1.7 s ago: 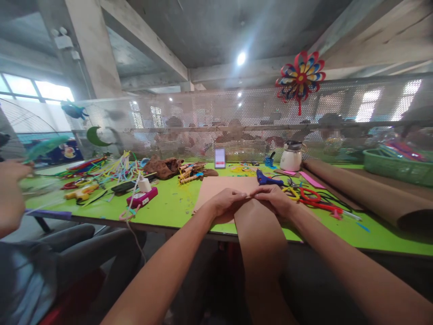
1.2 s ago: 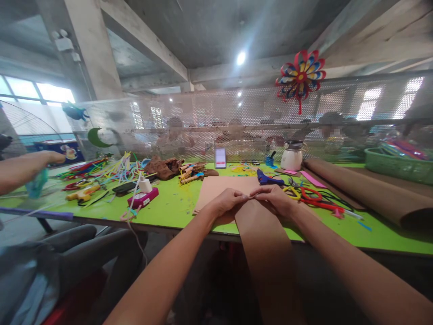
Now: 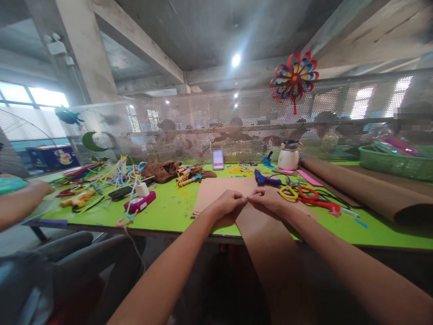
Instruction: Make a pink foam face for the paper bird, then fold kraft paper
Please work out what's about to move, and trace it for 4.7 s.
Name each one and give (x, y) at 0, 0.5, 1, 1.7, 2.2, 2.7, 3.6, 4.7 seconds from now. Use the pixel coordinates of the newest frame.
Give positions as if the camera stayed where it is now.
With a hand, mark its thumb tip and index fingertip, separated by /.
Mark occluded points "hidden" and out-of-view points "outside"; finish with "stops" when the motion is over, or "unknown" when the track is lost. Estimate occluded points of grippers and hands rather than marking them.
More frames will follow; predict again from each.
long brown kraft paper strip: (273, 253) (275, 252) (277, 252) (281, 250) (281, 250) (263, 246) (262, 256) (254, 256)
left hand: (250, 202)/(243, 208) (249, 201)/(243, 206) (250, 199)/(245, 204) (246, 196)/(244, 204) (247, 198)/(242, 208) (243, 193)/(246, 189) (244, 198)/(241, 200) (246, 199)/(242, 203)
right hand: (248, 199)/(251, 201) (253, 192)/(259, 194) (248, 193)/(254, 199) (254, 190)/(257, 194) (254, 189)/(255, 193) (256, 186)/(256, 190) (249, 197)/(241, 194) (246, 196)/(249, 204)

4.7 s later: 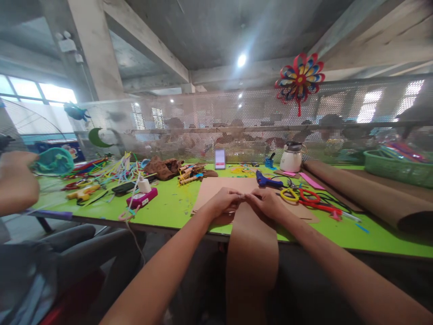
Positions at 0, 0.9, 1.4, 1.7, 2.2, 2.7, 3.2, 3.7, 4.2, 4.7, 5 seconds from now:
left hand: (247, 198)/(243, 202) (248, 195)/(241, 203) (244, 195)/(237, 203) (244, 199)/(234, 208) (245, 209)/(243, 211) (243, 215)/(244, 214) (242, 213)/(240, 216) (246, 209)/(235, 216) (246, 210)/(235, 217) stops
right hand: (247, 196)/(249, 203) (256, 199)/(265, 208) (252, 206)/(247, 199) (256, 206)/(249, 203) (257, 213)/(252, 212) (254, 214)/(244, 209) (254, 218)/(245, 211) (254, 218)/(244, 212) (254, 219)/(243, 213) (260, 214)/(252, 204) (261, 210)/(266, 223)

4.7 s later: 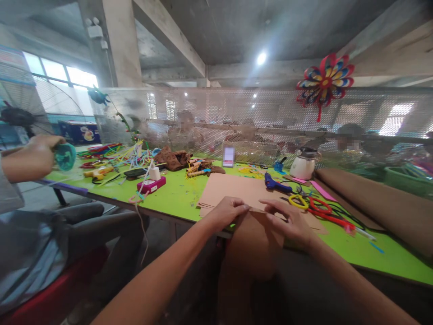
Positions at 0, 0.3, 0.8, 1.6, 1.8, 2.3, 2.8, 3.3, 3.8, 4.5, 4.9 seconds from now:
long brown kraft paper strip: (249, 258) (250, 256) (251, 254) (265, 268) (265, 271) (263, 279) (263, 279) (264, 284) (265, 284) (263, 282) (265, 280)
left hand: (252, 208)/(242, 215) (252, 208)/(243, 217) (251, 204)/(250, 209) (249, 221)/(247, 227) (246, 223)/(246, 228) (244, 224)/(244, 227) (244, 224)/(245, 221) (251, 224)/(257, 229) (248, 229)/(255, 232) (247, 225)/(256, 229) (244, 226)/(248, 223)
right hand: (267, 215)/(259, 204) (269, 212)/(272, 225) (273, 211)/(281, 221) (279, 225)/(289, 233) (278, 227)/(289, 238) (276, 232)/(291, 242) (276, 232)/(275, 229) (274, 235)/(261, 230) (274, 237)/(263, 237) (277, 236)/(258, 232) (280, 238)/(259, 233)

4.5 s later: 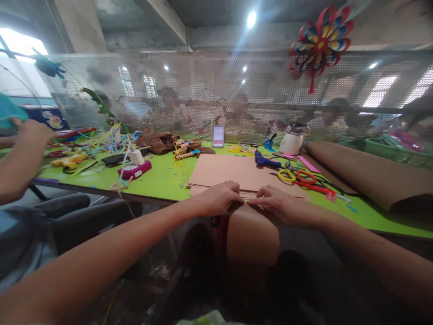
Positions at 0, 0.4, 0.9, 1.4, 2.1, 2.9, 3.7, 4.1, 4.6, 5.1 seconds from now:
long brown kraft paper strip: (252, 249) (254, 247) (254, 249) (254, 250) (255, 251) (254, 249) (254, 243) (253, 243) (254, 242) (259, 240)
left hand: (236, 202)/(245, 205) (234, 203)/(237, 200) (235, 203)/(234, 205) (235, 207)/(232, 209) (235, 210)/(231, 213) (233, 212)/(234, 211) (230, 216)/(233, 214) (231, 215)/(238, 208) (247, 202)/(243, 205) (251, 199)/(244, 205)
right hand: (265, 209)/(247, 207) (267, 210)/(248, 207) (266, 209)/(246, 206) (266, 210)/(248, 207) (274, 210)/(251, 210) (269, 209)/(249, 207) (289, 203)/(275, 204) (264, 209)/(265, 206) (278, 210)/(275, 206) (278, 204)/(266, 200)

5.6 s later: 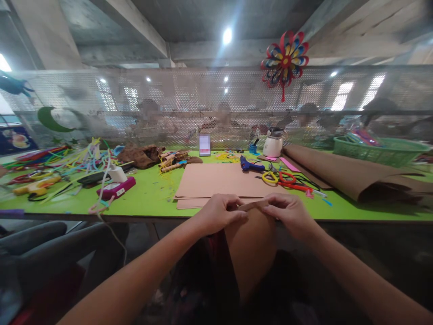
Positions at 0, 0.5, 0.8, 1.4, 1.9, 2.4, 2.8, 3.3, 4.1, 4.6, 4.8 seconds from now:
long brown kraft paper strip: (252, 250) (260, 254) (258, 248) (256, 253) (251, 268) (257, 295) (252, 303) (243, 307) (247, 287) (243, 280) (240, 279)
left hand: (248, 217)/(245, 216) (251, 216)/(248, 214) (247, 207)/(244, 222) (249, 213)/(238, 226) (237, 231)/(250, 225) (236, 277)/(256, 258) (231, 286)/(252, 250) (255, 265)/(236, 291) (233, 247)/(219, 268) (222, 235)/(215, 252) (219, 232)/(209, 238)
right hand: (260, 208)/(259, 209) (263, 208)/(271, 215) (261, 208)/(259, 208) (262, 209)/(259, 203) (271, 230)/(264, 222) (289, 266)/(296, 259) (280, 262)/(278, 260) (269, 261)/(261, 260) (255, 233)/(262, 243) (248, 216)/(254, 226) (248, 214)/(255, 229)

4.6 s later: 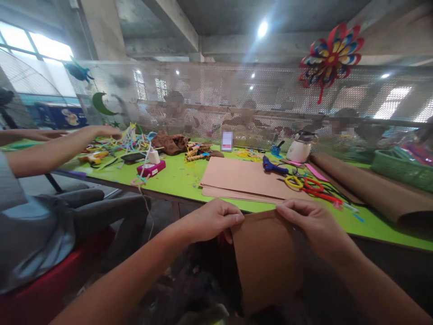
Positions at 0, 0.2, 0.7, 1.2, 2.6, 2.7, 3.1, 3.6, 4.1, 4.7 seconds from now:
long brown kraft paper strip: (267, 262) (265, 261) (255, 244) (279, 249) (279, 229) (278, 231) (281, 231) (297, 247) (269, 232) (247, 228)
left hand: (252, 220)/(241, 234) (250, 217)/(237, 221) (249, 200)/(245, 200) (266, 191)/(266, 193) (250, 181)/(251, 182) (251, 182)/(251, 184) (250, 181)/(249, 182) (260, 160)/(262, 163) (240, 154)/(240, 156) (237, 175)/(239, 177)
right hand: (277, 209)/(280, 220) (276, 207)/(280, 223) (271, 204)/(274, 207) (296, 202)/(274, 186) (257, 183)/(260, 186) (258, 183)/(259, 186) (264, 183)/(266, 187) (279, 159)/(283, 160) (253, 150)/(258, 154) (254, 178)/(256, 184)

